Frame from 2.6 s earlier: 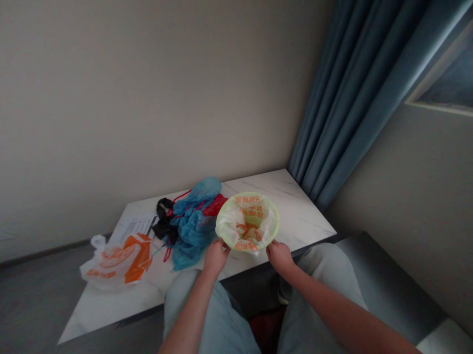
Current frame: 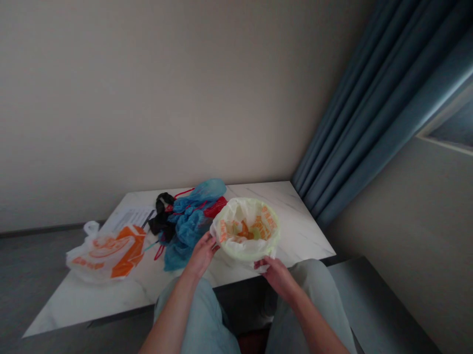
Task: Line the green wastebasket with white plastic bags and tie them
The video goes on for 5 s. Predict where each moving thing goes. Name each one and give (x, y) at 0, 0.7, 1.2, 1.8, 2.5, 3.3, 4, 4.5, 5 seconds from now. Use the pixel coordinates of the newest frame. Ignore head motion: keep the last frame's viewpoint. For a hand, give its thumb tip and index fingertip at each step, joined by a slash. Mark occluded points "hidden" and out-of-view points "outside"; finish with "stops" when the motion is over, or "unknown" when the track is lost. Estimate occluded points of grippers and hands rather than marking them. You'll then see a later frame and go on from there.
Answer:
white plastic bag with orange print: (245, 229) (246, 235) (245, 232) (242, 230) (246, 234) (248, 242) (250, 239) (250, 243) (247, 242)
green wastebasket: (248, 233) (247, 237) (247, 235) (245, 233) (248, 236) (251, 244) stops
left hand: (217, 236)/(218, 230) (221, 240)/(222, 242) (222, 243)/(223, 241) (219, 240)/(221, 236) (223, 245)/(224, 238) (212, 237)/(215, 230) (225, 247)/(224, 248) (221, 249)/(223, 248) (206, 234)/(207, 227)
right hand: (267, 256)/(263, 265) (277, 234)/(273, 237) (277, 226)/(276, 233) (275, 227)/(274, 242) unknown

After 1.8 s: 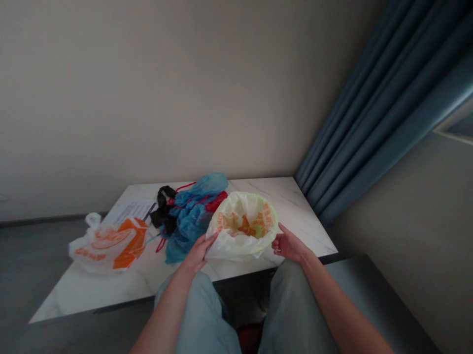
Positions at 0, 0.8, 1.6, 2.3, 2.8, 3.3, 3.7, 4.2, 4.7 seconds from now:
white plastic bag with orange print: (243, 226) (247, 230) (249, 238) (251, 235) (251, 239) (247, 239) (252, 239) (251, 240) (257, 236)
green wastebasket: (246, 229) (249, 232) (251, 241) stops
left hand: (219, 236)/(221, 231) (224, 241)/(225, 233) (212, 232)/(215, 225) (225, 243)/(224, 244) (221, 245)/(223, 244) (205, 230)/(207, 222) (220, 249)/(224, 254) (234, 254)/(229, 256) (233, 254)/(230, 250)

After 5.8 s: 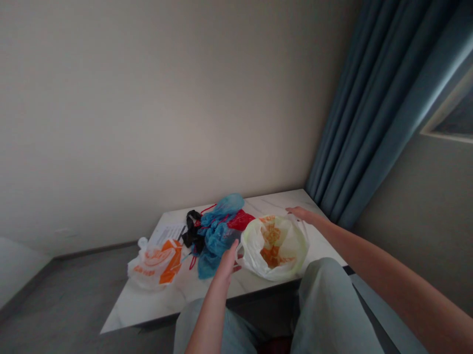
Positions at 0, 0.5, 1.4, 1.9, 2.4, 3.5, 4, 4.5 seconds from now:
left hand: (238, 239)/(241, 250) (252, 231)/(251, 235) (245, 230)/(249, 223) (244, 239)/(240, 244) (250, 237)/(243, 231) unknown
right hand: (286, 209)/(286, 214) (277, 219)/(280, 220) (279, 215)/(278, 217) (302, 230)/(302, 231) (305, 219)/(302, 227) (305, 259)/(306, 268) (304, 259)/(303, 267) (317, 246)/(312, 244)

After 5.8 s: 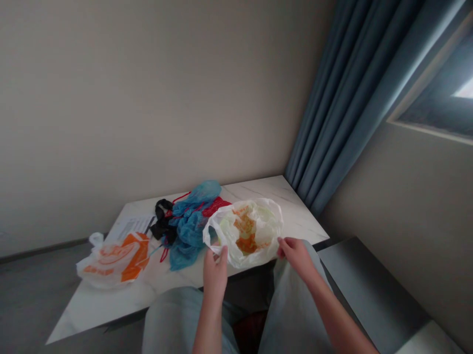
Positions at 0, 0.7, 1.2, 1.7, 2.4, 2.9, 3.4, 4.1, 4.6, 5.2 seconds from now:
white plastic bag with orange print: (245, 232) (244, 229) (251, 230) (251, 240) (249, 241) (255, 245) (253, 244) (253, 245) (252, 246) (249, 237)
left hand: (226, 248)/(221, 242) (209, 233)/(207, 221) (206, 234)/(201, 226) (227, 237)/(235, 236) (260, 226)/(258, 222) (258, 226)/(254, 223) (256, 235)/(252, 234) (254, 235)/(255, 238) (249, 235)/(251, 233) (220, 227)/(218, 225)
right hand: (276, 238)/(279, 250) (277, 214)/(276, 223) (303, 200)/(310, 190) unknown

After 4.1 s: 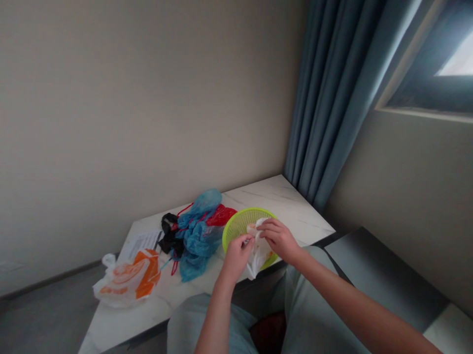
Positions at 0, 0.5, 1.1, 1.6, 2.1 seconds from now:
white plastic bag with orange print: (257, 249) (257, 250) (253, 241) (249, 239) (250, 237)
left hand: (256, 239)/(258, 242) (251, 239)/(253, 237) (222, 235)/(221, 234) (268, 255)/(262, 235) (258, 247)/(262, 238)
right hand: (265, 234)/(258, 240) (260, 243)/(260, 244) (286, 239)/(285, 241) (276, 258)/(273, 257) (273, 252)/(273, 248)

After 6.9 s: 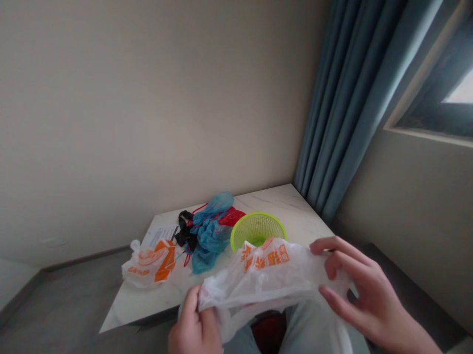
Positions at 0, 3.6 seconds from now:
white plastic bag with orange print: (270, 280) (255, 240)
right hand: (326, 290)/(329, 280) (287, 211)/(284, 208)

